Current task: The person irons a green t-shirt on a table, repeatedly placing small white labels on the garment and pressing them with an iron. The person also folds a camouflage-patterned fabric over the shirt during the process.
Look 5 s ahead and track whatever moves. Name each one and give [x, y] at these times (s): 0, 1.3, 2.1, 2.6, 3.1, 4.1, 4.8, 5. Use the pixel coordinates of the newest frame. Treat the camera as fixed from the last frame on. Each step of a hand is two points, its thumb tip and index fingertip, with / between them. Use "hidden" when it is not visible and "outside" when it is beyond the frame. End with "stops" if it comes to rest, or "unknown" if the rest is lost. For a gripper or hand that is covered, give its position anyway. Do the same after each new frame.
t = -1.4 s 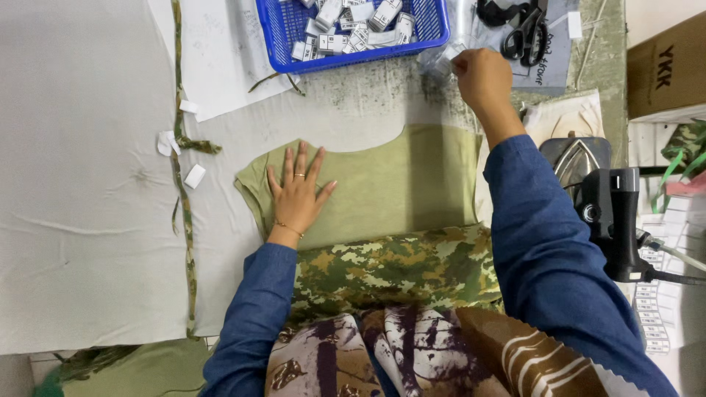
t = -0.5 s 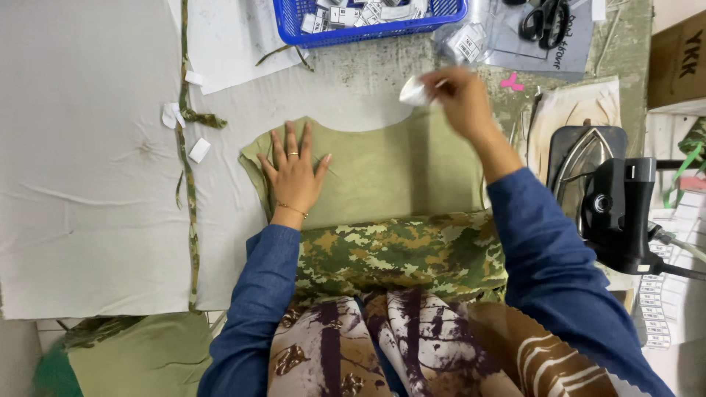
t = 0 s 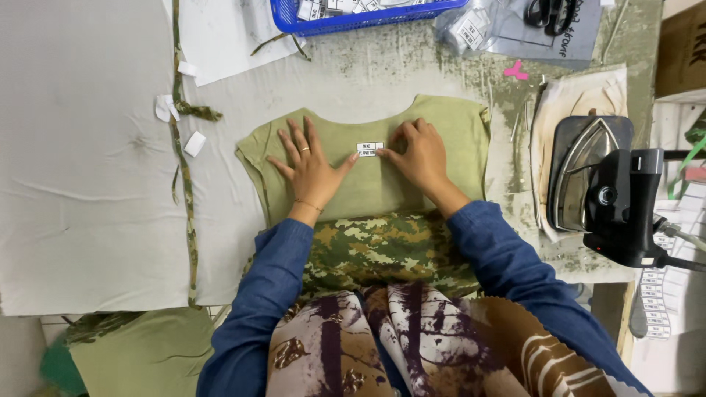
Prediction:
black steam iron: [612, 196] [508, 161] [597, 178] [604, 191] stops
knotted camouflage fabric strip: [179, 116] [179, 116] [179, 116] [179, 116] [184, 104] [163, 94] [175, 92] [175, 120]
left hand: [355, 157]/[307, 119] [235, 142]/[228, 146] [225, 149]/[221, 143] [265, 190]/[260, 181] [179, 115]/[160, 107] [168, 104]/[157, 101] [179, 109]/[167, 93] [222, 134]/[185, 107]
right hand: [382, 153]/[397, 141] [493, 142]/[517, 120] [612, 120]/[639, 142] [400, 274]/[398, 266] [400, 252]/[405, 258] [396, 256]/[403, 255] stops

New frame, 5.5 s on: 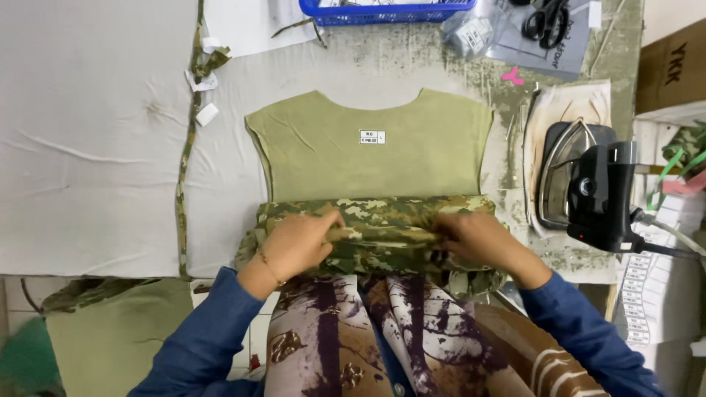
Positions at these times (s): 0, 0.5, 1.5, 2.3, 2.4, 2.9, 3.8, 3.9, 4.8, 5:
black steam iron: [593, 189] [593, 189] [593, 189] [593, 189] [593, 189] [593, 189] [593, 189] [593, 189] [438, 147] [374, 149]
green shirt panel with camouflage reverse: [386, 234] [404, 240] [372, 222] [374, 157] [369, 165] stops
left hand: [328, 244]/[338, 225] [394, 275]/[385, 239] [317, 239]/[323, 222] [307, 106]/[293, 102] [295, 92]/[287, 82] [318, 124]/[307, 91] [362, 147]/[319, 103] [363, 146]/[319, 102] [272, 134]/[255, 107] [272, 137]/[256, 111]
right hand: [440, 248]/[438, 234] [444, 231]/[442, 234] [450, 212]/[439, 201] [454, 106]/[463, 103] [471, 92]/[481, 86] [468, 31]/[474, 24] [385, 145]/[404, 136] [386, 143]/[404, 135] [411, 147]/[424, 122] [335, 165]/[344, 131]

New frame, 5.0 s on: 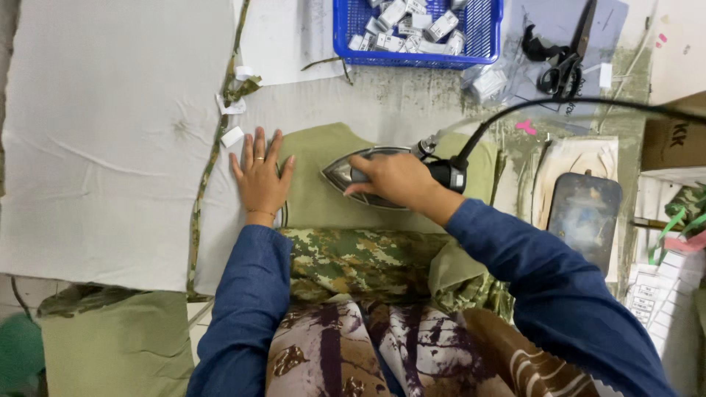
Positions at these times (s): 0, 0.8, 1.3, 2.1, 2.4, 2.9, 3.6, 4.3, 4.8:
black steam iron: [392, 178] [594, 244] stops
small white printed label: hidden hidden hidden hidden hidden hidden hidden [458, 110] [367, 152]
green shirt panel with camouflage reverse: hidden hidden [396, 188] [386, 285] [389, 281] [391, 184] [383, 186] stops
left hand: [291, 156]/[278, 130] [338, 183]/[328, 168] [312, 176]/[305, 162] [308, 300]/[314, 298] [307, 295]/[308, 294] [325, 140]/[316, 141] [355, 161]/[356, 129] [391, 157]/[387, 133] [373, 151]/[377, 153]
right hand: [352, 190]/[363, 157] [524, 218]/[568, 181] [487, 161]/[497, 150] [481, 314]/[475, 298] [479, 307]/[479, 301] [488, 143]/[489, 146] [483, 89]/[485, 83] [455, 112]/[462, 81] [432, 182]/[447, 149]

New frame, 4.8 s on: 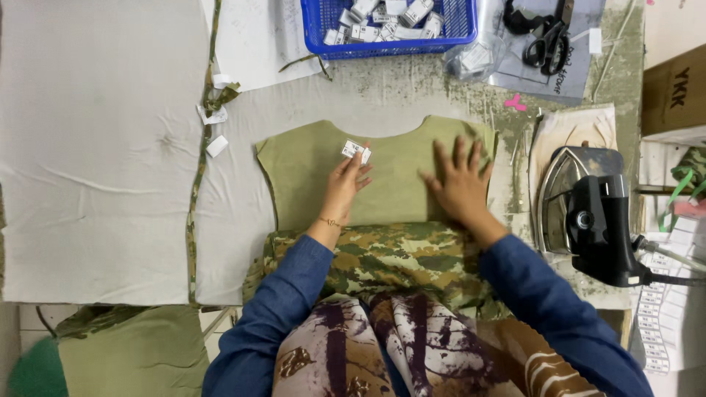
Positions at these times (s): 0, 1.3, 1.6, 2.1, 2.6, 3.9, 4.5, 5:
black steam iron: [590, 221] [590, 221] [590, 221] [428, 178] [499, 173] [598, 219] stops
blue plastic basket of labels: [388, 22] [388, 22] [388, 22] [388, 22] [388, 22] outside [252, 5] [252, 5]
small white printed label: [356, 152] [377, 164] stops
left hand: [360, 151]/[365, 152] [364, 170]/[324, 132] [330, 155]/[299, 131] [289, 157]/[267, 133] [288, 157]/[264, 134] outside [365, 209]/[366, 181] [379, 275]/[380, 265]
right hand: [423, 176]/[436, 141] [387, 168]/[407, 155] [545, 151]/[592, 142] [401, 171]/[416, 148] [488, 131]/[514, 128] [424, 234]/[431, 226] [403, 276]/[407, 265] [411, 266]/[411, 265]

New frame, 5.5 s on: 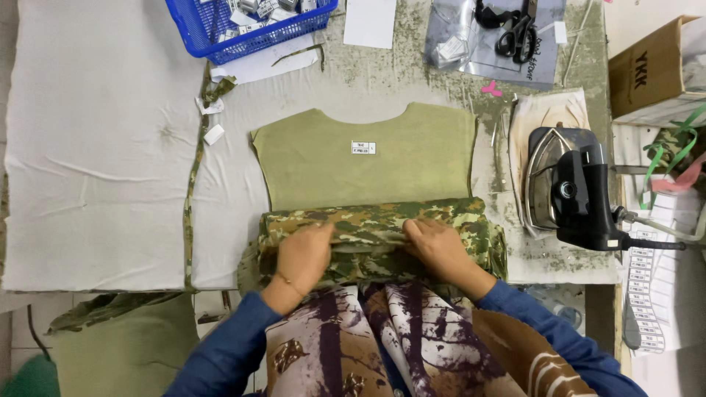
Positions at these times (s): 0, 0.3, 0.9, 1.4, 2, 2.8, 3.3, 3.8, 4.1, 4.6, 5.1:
black steam iron: [574, 193] [574, 193] [574, 193] [574, 193] [574, 193] [574, 193] [574, 193] [574, 193] [574, 193] [574, 193] [514, 160]
small white printed label: hidden hidden hidden hidden [459, 46] [448, 44] [356, 144] [376, 150] stops
green shirt panel with camouflage reverse: [370, 234] [372, 199] [373, 129] [368, 118] stops
left hand: [325, 239]/[330, 231] [286, 218]/[295, 205] [308, 125]/[296, 122] [329, 140]/[325, 111] [322, 135]/[312, 106] [356, 121]/[356, 105] [347, 140]/[347, 139] [350, 144]/[333, 122] [358, 152]/[321, 112] [357, 151]/[327, 113] [296, 142]/[275, 116]
right hand: [404, 239]/[413, 236] [481, 200]/[461, 188] [454, 118]/[462, 118] [451, 48]/[452, 39] [452, 53]/[461, 36] [463, 46]/[458, 48] [467, 116]/[479, 107] [387, 149]/[402, 136] [384, 149]/[408, 133] [395, 149]/[415, 130] [497, 134]/[516, 128]

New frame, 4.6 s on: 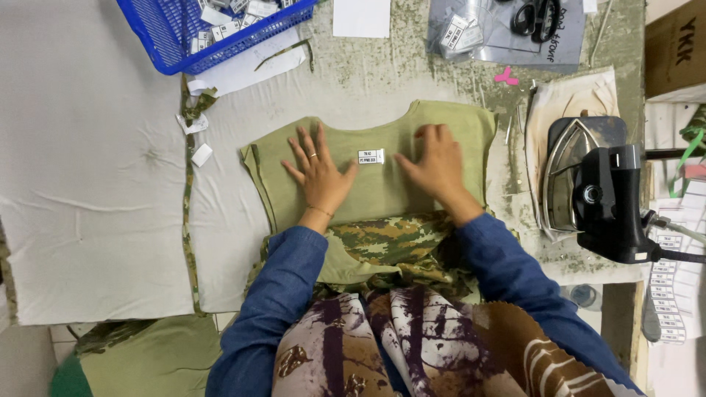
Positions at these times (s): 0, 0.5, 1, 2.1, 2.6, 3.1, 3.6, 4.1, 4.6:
black steam iron: [600, 195] [528, 173] [411, 149] [599, 197] stops
small white printed label: hidden hidden hidden hidden hidden hidden hidden [437, 63] [359, 147]
small white printed label: hidden hidden hidden hidden hidden hidden hidden [437, 63] [381, 154]
green shirt panel with camouflage reverse: hidden hidden hidden [363, 188] [368, 172] stops
left hand: [354, 163]/[318, 124] [288, 156]/[261, 131] [279, 160]/[255, 135] [296, 170]/[277, 165] [302, 125]/[290, 121] [325, 156]/[314, 124] [318, 153]/[304, 119] [323, 149]/[311, 125] [365, 165]/[360, 165]
right hand: [396, 159]/[417, 136] [509, 142]/[531, 132] [373, 137]/[397, 114] [467, 144]/[464, 133] [452, 112]/[453, 108] [419, 116]/[418, 114] [461, 26]/[459, 30] [431, 67]/[440, 55] [392, 156]/[390, 144]

